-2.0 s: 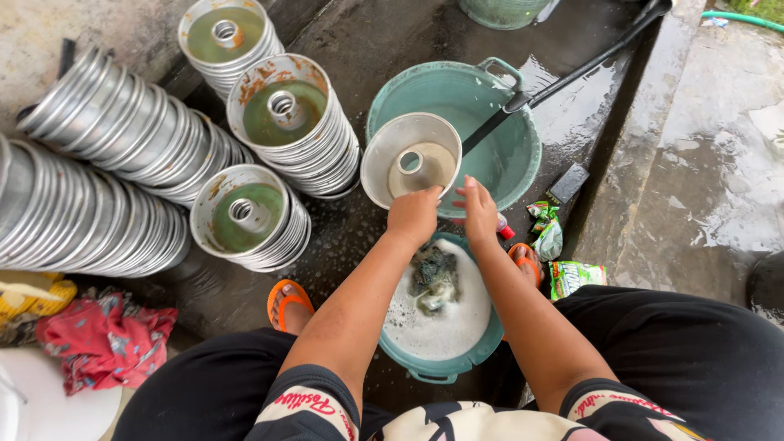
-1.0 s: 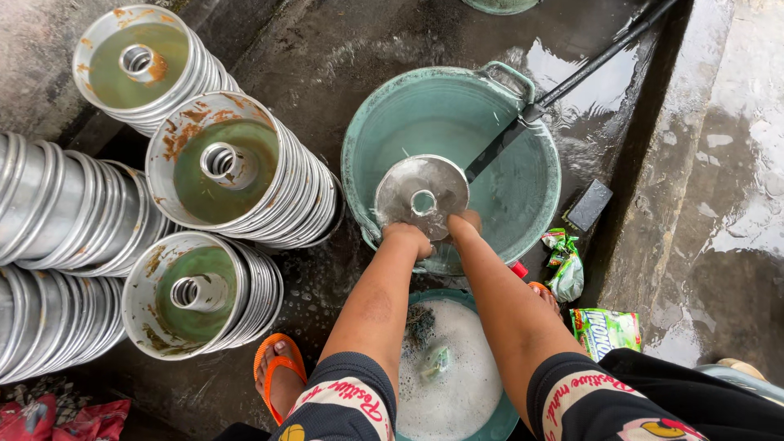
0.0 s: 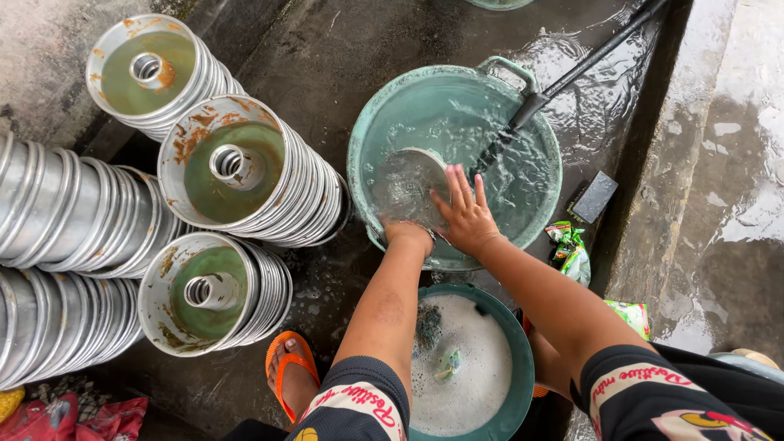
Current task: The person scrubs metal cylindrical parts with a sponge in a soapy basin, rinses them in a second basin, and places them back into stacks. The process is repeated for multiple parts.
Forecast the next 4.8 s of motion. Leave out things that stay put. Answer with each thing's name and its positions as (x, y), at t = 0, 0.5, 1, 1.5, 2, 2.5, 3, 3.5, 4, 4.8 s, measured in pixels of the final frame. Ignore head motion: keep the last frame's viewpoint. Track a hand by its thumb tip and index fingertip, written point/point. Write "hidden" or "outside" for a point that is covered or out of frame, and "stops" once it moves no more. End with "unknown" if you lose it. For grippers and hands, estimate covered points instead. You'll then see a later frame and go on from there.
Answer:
clean aluminium ring cake pan: (409, 189) (426, 193) (434, 192) (427, 183) (447, 192) (422, 218) stops
dirty aluminium ring cake pan: (198, 293) (198, 293) (198, 293) (198, 293) (198, 293) (198, 293) (203, 282) (205, 284) (199, 283) (322, 290)
left hand: (420, 240)/(416, 225) (427, 237)/(425, 221) (406, 220)/(423, 180) (409, 180)/(409, 181) (426, 200)/(413, 185) (319, 250)/(319, 235) (192, 310)/(160, 308) (189, 318)/(159, 320) (168, 297)/(169, 294) (355, 302)/(296, 250)
right hand: (443, 222)/(436, 195) (419, 229)/(416, 228) (442, 235)/(447, 224) (427, 226)/(420, 211) (421, 204)/(421, 203) (436, 253)/(428, 238) (261, 259)/(268, 235) (275, 247)/(282, 227) (271, 255)/(275, 241) (434, 351)/(430, 329)

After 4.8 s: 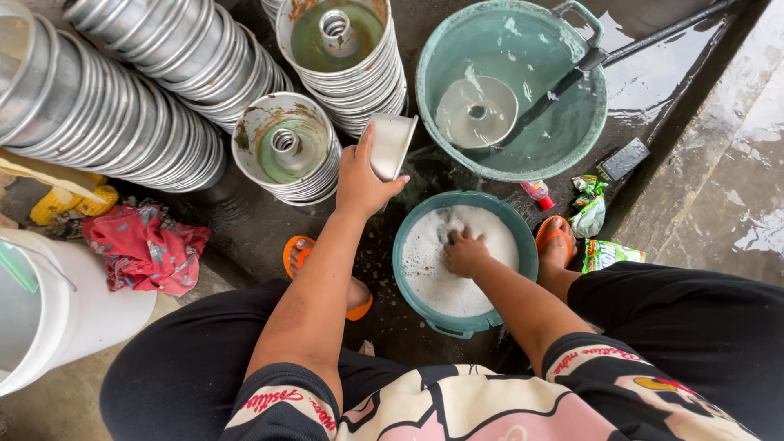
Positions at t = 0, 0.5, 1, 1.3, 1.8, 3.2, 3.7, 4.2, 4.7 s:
dirty aluminium ring cake pan: (390, 146) (404, 141) (396, 141) (389, 150) (396, 158) (456, 168) (456, 173) (442, 177) (446, 175)
dark green scouring sponge: (456, 249) (456, 259) (420, 240) (426, 249) (403, 182) (436, 191) (445, 205) (435, 219) (423, 198)
left hand: (403, 181)/(368, 121) (411, 187)/(392, 121) (410, 176)/(375, 118) (401, 167)/(357, 120) (387, 164)/(352, 140) (429, 168)/(408, 141) (430, 157)/(406, 135) (407, 165)/(386, 146) (418, 174)/(386, 157)
right hand: (449, 266)/(448, 250) (456, 230)/(463, 232) (412, 236)/(416, 227) (430, 237)/(425, 228) (406, 173)/(395, 162) (431, 196)/(424, 191) (449, 229)/(436, 213) (445, 236)/(418, 213) (417, 215)/(415, 186)

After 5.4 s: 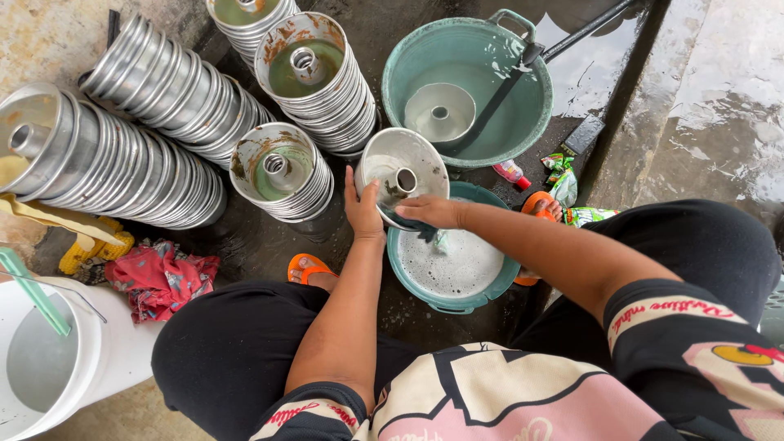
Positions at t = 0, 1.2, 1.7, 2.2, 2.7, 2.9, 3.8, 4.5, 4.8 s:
dirty aluminium ring cake pan: (403, 178) (398, 175) (409, 194) (395, 180) stops
dark green scouring sponge: (414, 224) (407, 226) (418, 174) (402, 213) (400, 206) (407, 220) (395, 216) stops
right hand: (397, 217)/(392, 208) (386, 205)/(379, 198) (426, 210)/(412, 197) (389, 217)/(381, 212) (395, 214)/(390, 211) (392, 203)/(382, 202) (391, 239)/(380, 212) stops

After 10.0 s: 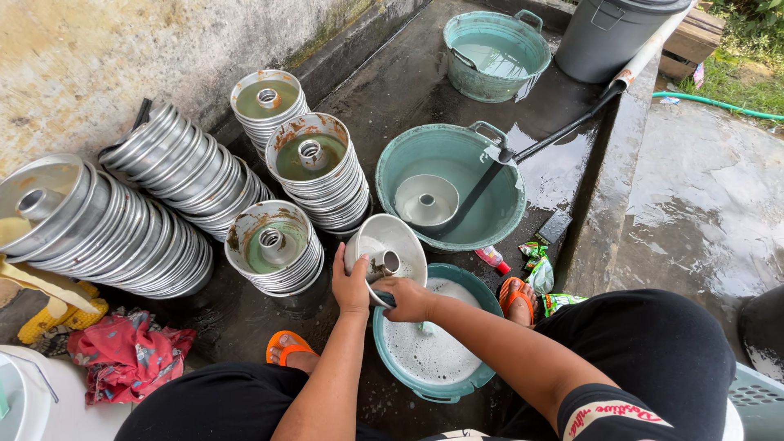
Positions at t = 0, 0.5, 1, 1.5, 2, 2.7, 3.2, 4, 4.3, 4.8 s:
dark green scouring sponge: (385, 298) (389, 282) (390, 284) (391, 289) (390, 295) (387, 293) stops
left hand: (367, 257)/(345, 242) (376, 254)/(345, 243) (384, 259)/(342, 245) (371, 260)/(343, 250) (385, 266)/(343, 261) (374, 265)/(344, 258) (371, 261)/(343, 255) stops
right hand: (389, 313)/(372, 288) (389, 315)/(383, 300) (381, 308)/(374, 292) (414, 308)/(391, 300) (385, 311)/(377, 291) (380, 307)/(370, 282) (383, 312)/(373, 292) (409, 310)/(392, 300) stops

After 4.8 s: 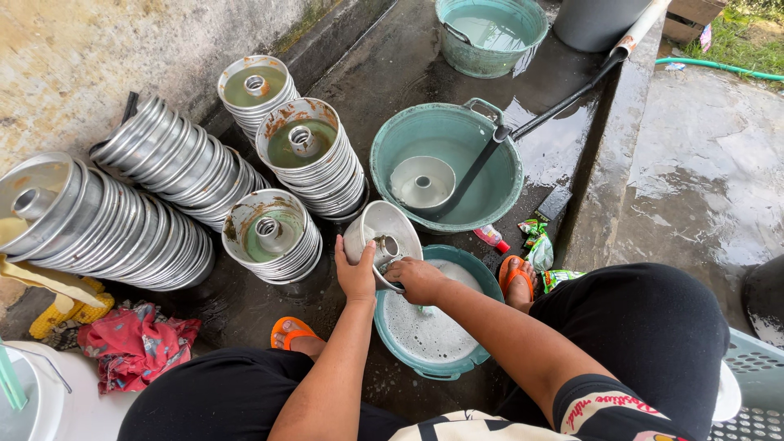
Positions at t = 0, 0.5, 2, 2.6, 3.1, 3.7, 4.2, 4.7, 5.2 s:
right hand: (404, 292)/(386, 282) (386, 297)/(382, 281) (381, 296)/(378, 282) stops

